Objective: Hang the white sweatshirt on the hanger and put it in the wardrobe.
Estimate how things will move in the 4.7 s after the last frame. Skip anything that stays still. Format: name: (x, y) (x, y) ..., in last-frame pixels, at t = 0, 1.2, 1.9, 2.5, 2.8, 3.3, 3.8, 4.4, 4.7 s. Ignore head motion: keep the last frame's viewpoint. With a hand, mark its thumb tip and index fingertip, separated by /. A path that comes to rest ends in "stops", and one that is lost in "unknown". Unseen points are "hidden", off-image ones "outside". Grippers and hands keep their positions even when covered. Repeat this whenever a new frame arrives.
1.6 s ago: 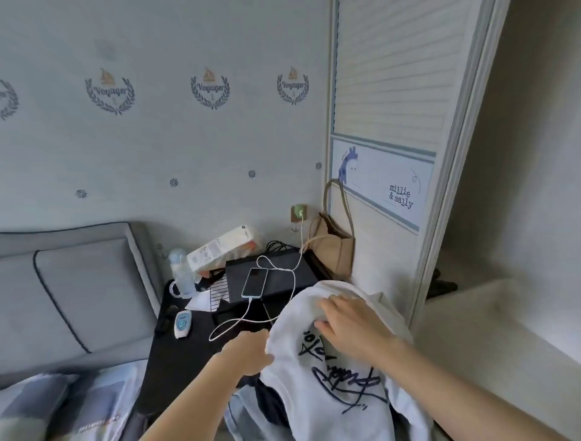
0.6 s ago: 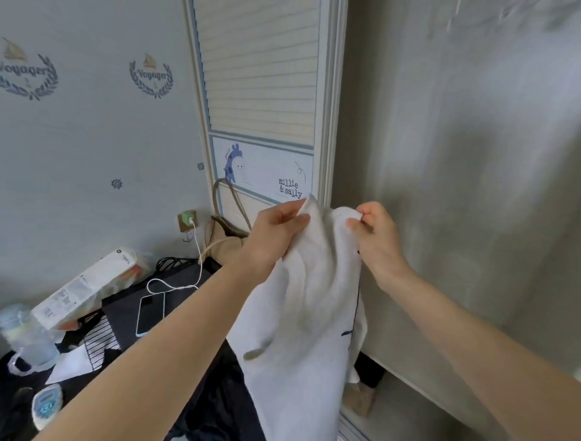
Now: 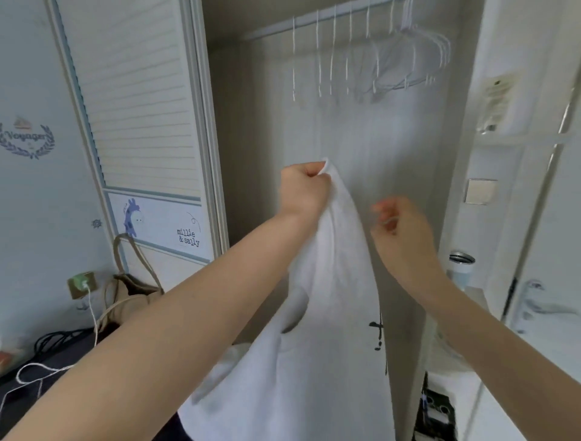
white sweatshirt: (318, 341) (307, 315) (291, 282) (294, 223) (304, 191) (322, 180) (320, 181) (298, 219) (284, 247)
white wire hanger: hidden hidden hidden hidden (387, 60) (405, 59) (412, 40) (412, 84) (365, 162)
left hand: (325, 177)/(327, 171) (293, 217)/(293, 230) (284, 226)/(284, 238) (308, 143)/(310, 154) (313, 113)/(315, 124) (322, 113)/(323, 123) (324, 115)/(322, 131) (305, 151)/(302, 159) (296, 182)/(293, 184)
right hand: (377, 224)/(374, 209) (330, 224)/(331, 240) (324, 202)/(328, 214) (369, 117)/(357, 121) (412, 25)/(415, 35) (427, 37)/(420, 51) (418, 25)/(422, 22) (406, 80)/(412, 77) (373, 140)/(369, 147)

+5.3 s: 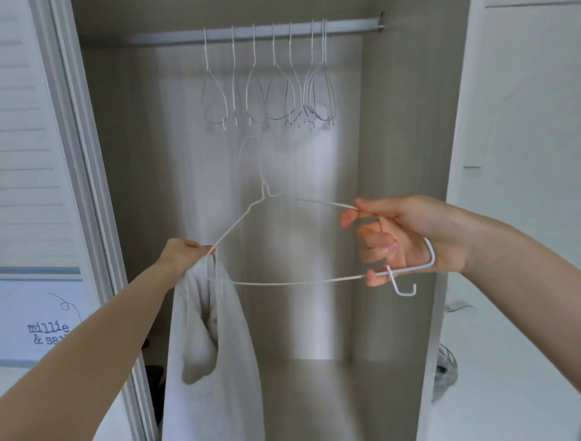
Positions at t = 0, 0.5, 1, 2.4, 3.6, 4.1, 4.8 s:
white sweatshirt: (213, 359) (230, 358) (248, 325) (234, 361) (282, 332) (361, 302) (389, 275)
white wire hanger: (286, 236) (261, 285) (292, 228) (251, 239) (266, 201) (349, 178) (385, 116)
left hand: (217, 250)/(208, 254) (244, 220)/(247, 231) (254, 183)/(250, 183) (238, 221)/(241, 230) (201, 219)/(201, 234) (327, 215)/(333, 208) (408, 237)/(380, 175)
right hand: (350, 204)/(346, 224) (300, 273)/(305, 297) (358, 242)/(353, 266) (308, 244)/(306, 253) (351, 219)/(331, 230) (404, 174)/(388, 192) (413, 115)/(399, 136)

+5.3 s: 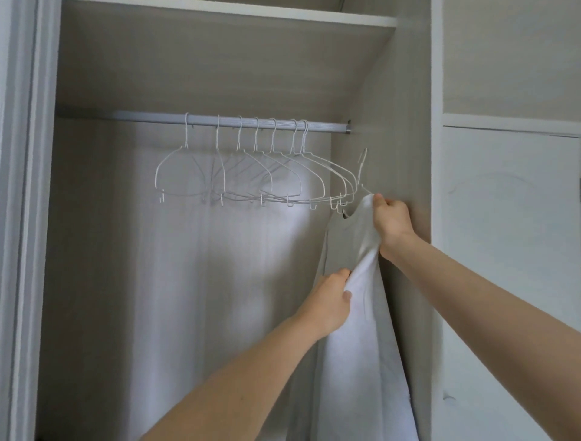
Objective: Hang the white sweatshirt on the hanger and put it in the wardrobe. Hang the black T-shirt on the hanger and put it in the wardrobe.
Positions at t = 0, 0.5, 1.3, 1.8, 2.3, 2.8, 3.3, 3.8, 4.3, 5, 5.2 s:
white sweatshirt: (359, 332) (328, 304) (300, 246) (313, 265) outside stops
white wire hanger: (360, 194) (343, 175) (322, 160) (317, 167) stops
left hand: (347, 287)/(350, 292) (336, 263)/(323, 273) (323, 238)/(315, 231) (327, 267)/(329, 244) (295, 335)/(296, 322) outside unknown
right hand: (378, 195)/(366, 211) (369, 170)/(362, 180) (341, 152)/(343, 157) (335, 206)/(336, 175) (316, 280)/(325, 248) outside unknown

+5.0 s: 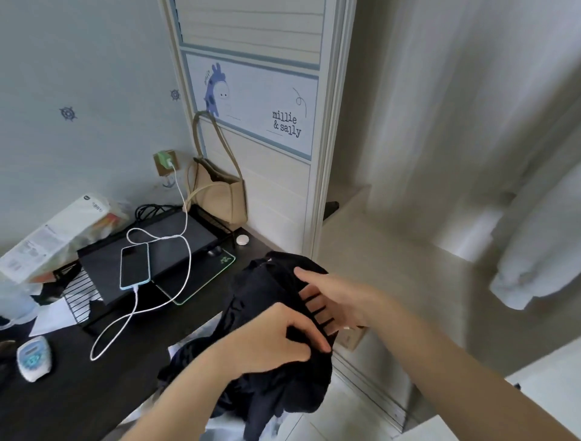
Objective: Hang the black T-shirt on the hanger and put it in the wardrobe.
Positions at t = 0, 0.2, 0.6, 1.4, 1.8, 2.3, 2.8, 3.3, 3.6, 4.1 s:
black T-shirt: (281, 318) (273, 323) (328, 336) (490, 328) (480, 297) (479, 264) (492, 202) (457, 132) (438, 106) (496, 71)
left hand: (306, 352)/(335, 351) (309, 380)/(333, 365) (278, 289)/(274, 258) (512, 176)/(516, 190) (570, 161)/(543, 171) (418, 154)/(407, 151) (478, 108)/(467, 126) outside/(484, 12) outside outside
right hand: (292, 275)/(296, 306) (284, 297)/(286, 297) (362, 286)/(378, 276) outside (524, 248)/(535, 240) (575, 150)/(559, 165) outside outside/(580, 49) outside outside

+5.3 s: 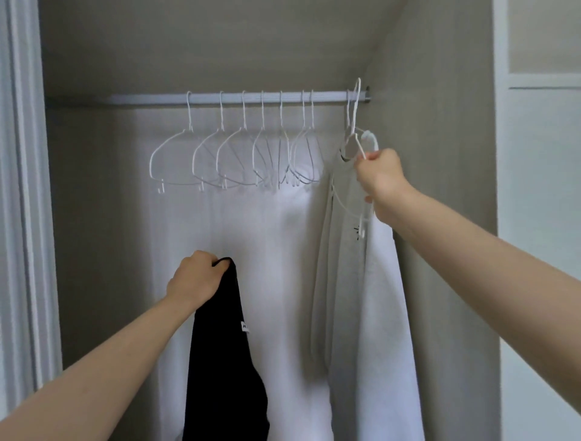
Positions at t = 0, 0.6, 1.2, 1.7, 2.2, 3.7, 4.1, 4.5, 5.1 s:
black T-shirt: (222, 364) outside outside outside outside (328, 413) (388, 362) (336, 324) (312, 251)
white wire hanger: (352, 173) (330, 334) (311, 379) (285, 339) (222, 328) (292, 283) (352, 223) (353, 140) (337, 119)
left hand: (223, 259)/(207, 278) (204, 317)/(195, 333) (243, 320)/(241, 329) (265, 288)/(263, 309) (217, 303)/(209, 325) (241, 299)/(247, 305) (369, 297)/(357, 260) (351, 272)/(346, 223) (301, 228)/(302, 216)
right hand: (359, 159)/(353, 162) (377, 325)/(360, 316) (372, 367)/(350, 363) (349, 347)/(308, 367) (368, 403)/(374, 410) (358, 282)/(357, 298) (360, 213)/(368, 216) (353, 142)/(357, 148) (334, 123)/(330, 126)

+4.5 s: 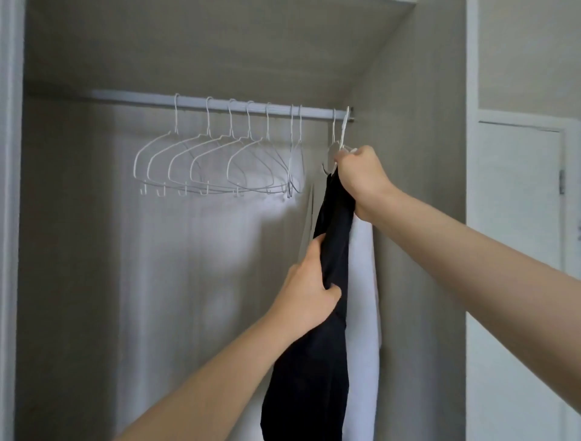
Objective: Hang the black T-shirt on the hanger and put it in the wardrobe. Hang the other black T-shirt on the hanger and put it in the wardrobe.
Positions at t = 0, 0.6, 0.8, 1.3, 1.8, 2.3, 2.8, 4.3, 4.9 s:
black T-shirt: (318, 332) (295, 260) (295, 268) (306, 288) (324, 283) hidden hidden hidden hidden
white wire hanger: (341, 156) (325, 135) (322, 147) (322, 152) hidden hidden hidden hidden hidden
left hand: (332, 282)/(330, 234) (284, 237)/(285, 225) (285, 253)/(287, 238) (284, 295)/(286, 281) outside unknown
right hand: (340, 158)/(344, 164) (321, 138)/(317, 141) (322, 153)/(319, 161) (315, 208)/(316, 184) (224, 407)/(227, 352) unknown

